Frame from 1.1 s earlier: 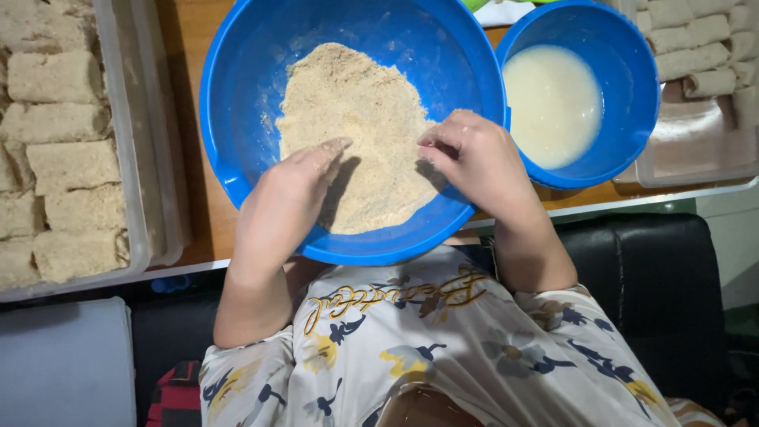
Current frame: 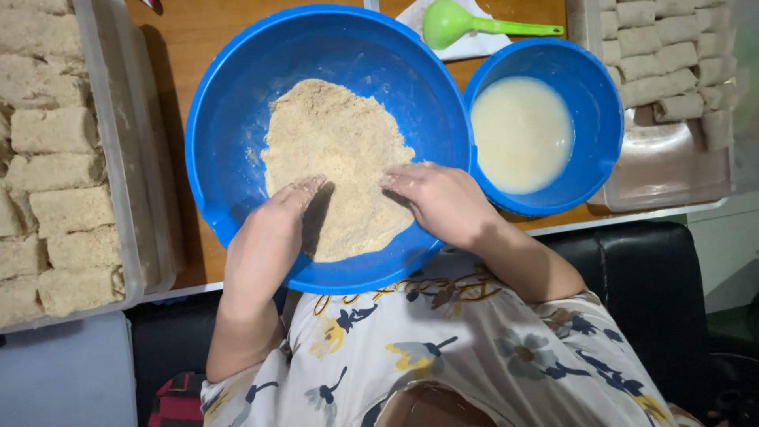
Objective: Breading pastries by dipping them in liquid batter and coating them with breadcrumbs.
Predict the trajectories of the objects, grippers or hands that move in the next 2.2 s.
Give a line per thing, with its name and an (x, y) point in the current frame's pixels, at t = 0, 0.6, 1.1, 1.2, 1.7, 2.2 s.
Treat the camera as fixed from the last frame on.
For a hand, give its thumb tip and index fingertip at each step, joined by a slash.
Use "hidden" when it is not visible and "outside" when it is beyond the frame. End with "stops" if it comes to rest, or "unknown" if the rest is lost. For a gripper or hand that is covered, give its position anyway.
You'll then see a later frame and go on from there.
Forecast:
left hand: (287, 215)/(320, 180) (345, 210)/(326, 213) (328, 217)/(353, 185) (335, 223)/(353, 200) (327, 212)/(347, 193) (325, 192)/(350, 168)
right hand: (410, 197)/(384, 183) (407, 189)/(405, 181) (417, 200)/(411, 193) (412, 202)/(414, 195) (410, 190)/(403, 175) (401, 176)/(406, 169)

